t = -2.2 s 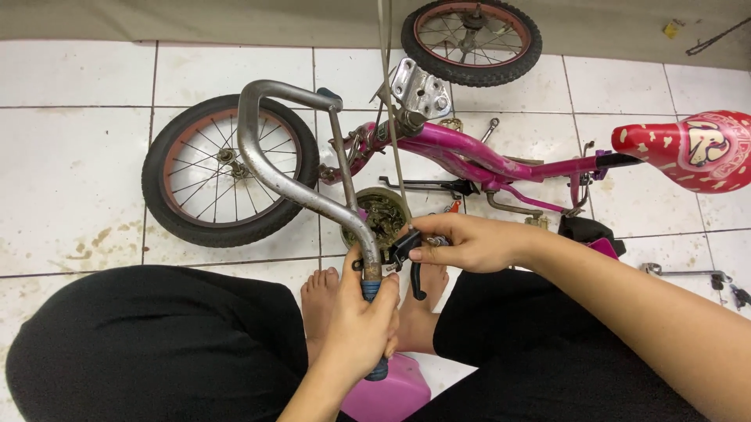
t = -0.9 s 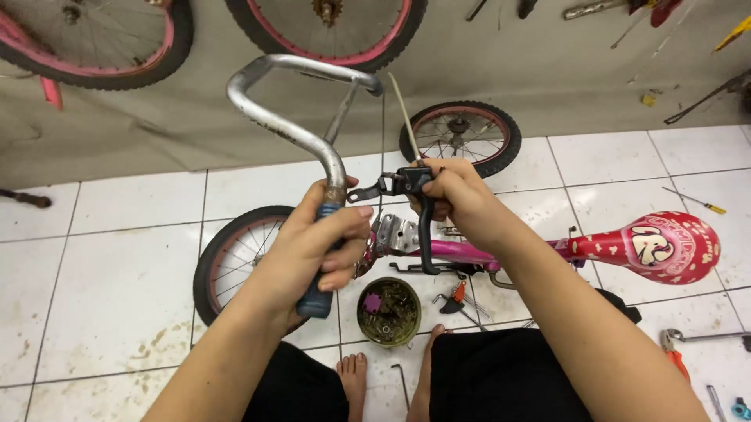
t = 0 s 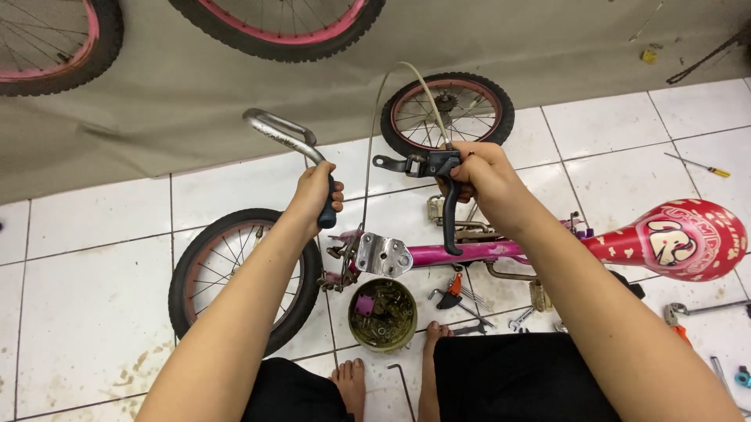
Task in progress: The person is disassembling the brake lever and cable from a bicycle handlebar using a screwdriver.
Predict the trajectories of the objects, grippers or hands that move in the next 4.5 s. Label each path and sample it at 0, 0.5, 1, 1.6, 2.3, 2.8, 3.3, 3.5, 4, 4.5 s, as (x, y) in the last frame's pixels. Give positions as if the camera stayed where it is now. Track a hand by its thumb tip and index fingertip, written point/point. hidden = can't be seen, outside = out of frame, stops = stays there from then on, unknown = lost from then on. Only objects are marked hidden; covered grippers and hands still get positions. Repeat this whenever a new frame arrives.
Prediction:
silver handlebar with blue grips: (291, 138) (358, 175) stops
black brake lever with cable: (441, 166) (451, 174) (454, 179) (433, 191) (402, 199) (399, 194) (409, 198) (415, 195) (409, 197) (404, 203)
small bicycle wheel with smooth tire: (241, 284) (241, 284) (241, 284) (241, 284) (241, 284) (244, 280) (238, 263) (229, 243) (246, 177) (271, 178)
left hand: (334, 167)/(333, 172) (338, 223)/(333, 215) (344, 217)/(337, 211) (341, 201)/(329, 196) (252, 248)/(253, 246) (281, 257)/(280, 260) (274, 244)/(258, 248) (257, 213)/(240, 231) (252, 129)/(247, 133) (303, 140)/(291, 139)
right hand: (453, 173)/(444, 179) (465, 180)/(454, 187) (470, 186)/(456, 189) (445, 193)/(438, 200) (417, 201)/(395, 201) (412, 198)/(393, 200) (423, 199)/(403, 203) (429, 197)/(408, 201) (424, 200)/(406, 207) (420, 205)/(402, 214)

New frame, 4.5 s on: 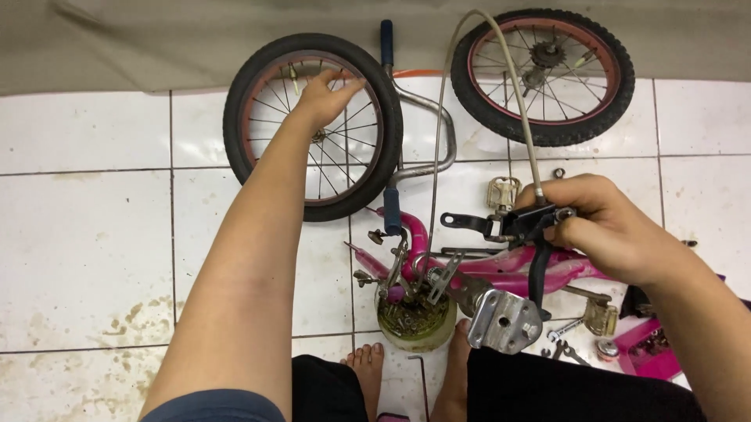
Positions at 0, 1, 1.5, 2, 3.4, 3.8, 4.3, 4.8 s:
black brake lever with cable: (529, 223) (555, 235) (548, 232) (540, 231) (521, 229) (526, 220) (607, 282) (663, 335)
small bicycle wheel with smooth tire: (313, 129) (111, 152) (176, 203) (203, 206) (188, 200) stops
small metal nut: hidden hidden hidden hidden hidden hidden (564, 407) outside
left hand: (364, 78)/(342, 71) (50, 131)/(69, 170) (143, 159)/(148, 160) (238, 148)/(213, 137) (325, 196)/(322, 193) (412, 205)/(404, 185) outside/(560, 354) outside
right hand: (556, 232)/(523, 238) (581, 240)/(538, 241) (576, 238)/(534, 241) (562, 240)/(527, 242) (545, 239)/(505, 234) (553, 226)/(523, 227) (640, 300)/(587, 278) (696, 351)/(631, 315)

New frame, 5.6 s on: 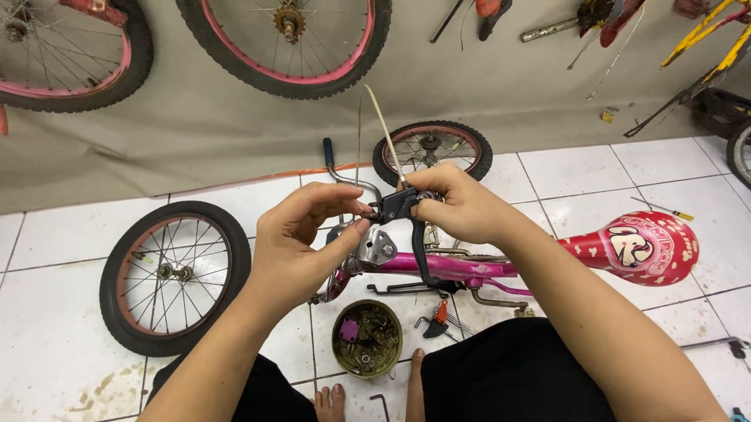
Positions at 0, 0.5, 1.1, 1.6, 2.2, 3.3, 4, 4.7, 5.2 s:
black brake lever with cable: (400, 205) (398, 204) (398, 205) (398, 205) (397, 207) (393, 211) (392, 214) stops
small metal nut: (368, 216) (370, 211) (370, 211) (369, 211) (363, 212) (365, 223) (361, 227) (362, 230) hidden
left hand: (367, 226)/(361, 194) (363, 221)/(366, 202) (365, 217)/(369, 209) (367, 220)/(366, 204) (360, 211)/(361, 219) (367, 226)/(363, 223) (364, 231)/(361, 229) stops
right hand: (420, 211)/(393, 208) (419, 208)/(397, 209) (418, 209)/(392, 206) (417, 208)/(396, 210) (418, 210)/(392, 208) (413, 215)/(395, 218) (409, 218)/(395, 224) stops

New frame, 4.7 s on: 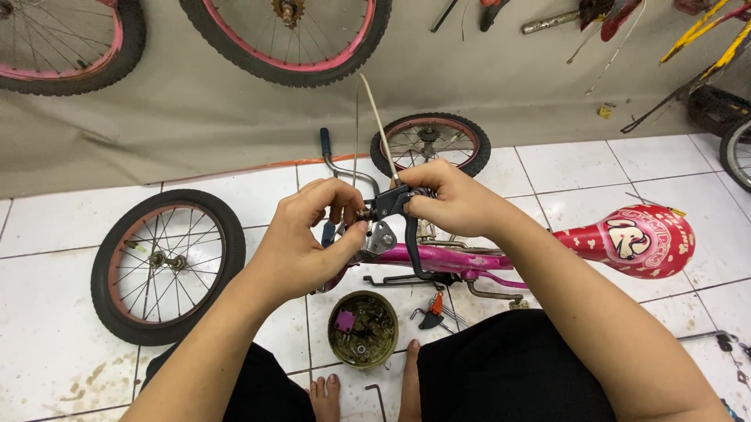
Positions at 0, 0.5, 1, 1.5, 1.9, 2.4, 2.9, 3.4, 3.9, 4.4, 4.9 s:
black brake lever with cable: (392, 202) (390, 203) (435, 139) (450, 183) (417, 180) (421, 151) stops
long silver bolt: hidden hidden hidden hidden hidden (418, 190) (385, 233) (384, 239) (386, 224) (393, 216) (382, 227)
left hand: (364, 218)/(364, 218) (362, 213)/(363, 218) (357, 222)/(356, 216) (361, 236)/(353, 230) (355, 225)/(354, 234) (358, 217)/(359, 226) (348, 201)/(348, 225) (340, 219)/(350, 215) (333, 230)/(339, 220) (332, 218)/(341, 209) (340, 218)/(340, 218)
right hand: (411, 208)/(395, 213) (408, 209)/(392, 213) (445, 144)/(435, 148) (441, 184)/(445, 189) (423, 188)/(429, 181) (415, 202)/(416, 211) (371, 260)/(375, 220) (369, 261)/(371, 226) (377, 254)/(368, 210) (387, 228)/(387, 223) (385, 233)/(387, 229)

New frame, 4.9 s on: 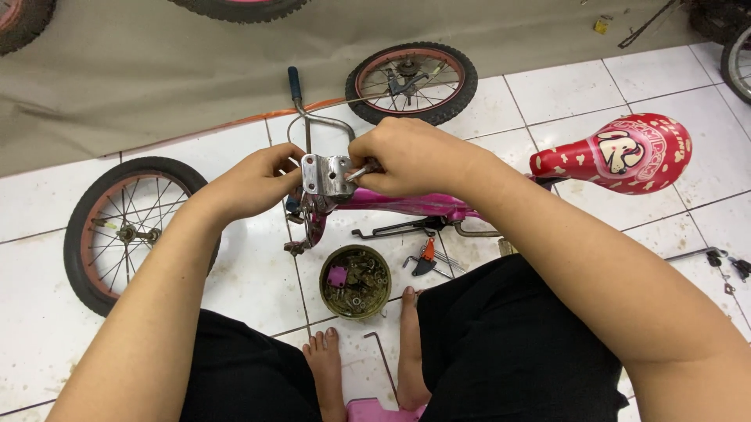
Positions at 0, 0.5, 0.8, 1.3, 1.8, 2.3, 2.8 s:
pink bicycle frame with red saddle: (440, 205) (438, 205) (436, 201) (431, 205) (501, 200) stops
long silver bolt: (358, 173) (373, 162) (374, 161) (371, 163) (376, 152) (366, 196) (354, 245)
left hand: (310, 169)/(312, 169) (283, 202)/(289, 183) (312, 218)/(313, 197) (309, 223)/(308, 199) (267, 204)/(277, 184) (353, 243)/(298, 272) (329, 247)/(335, 253)
right hand: (362, 180)/(364, 176) (376, 170)/(379, 168) (378, 169)/(379, 173) (384, 170)/(378, 172) (386, 165)/(378, 172) (347, 260)/(346, 246) (361, 257)/(355, 251)

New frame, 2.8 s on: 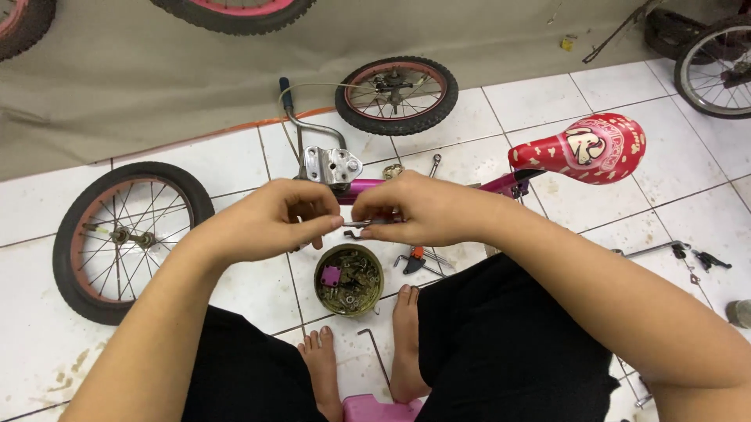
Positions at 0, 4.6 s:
left hand: (334, 225)/(339, 232) (339, 181)/(356, 163)
right hand: (364, 232)/(358, 228) (519, 306)/(514, 304)

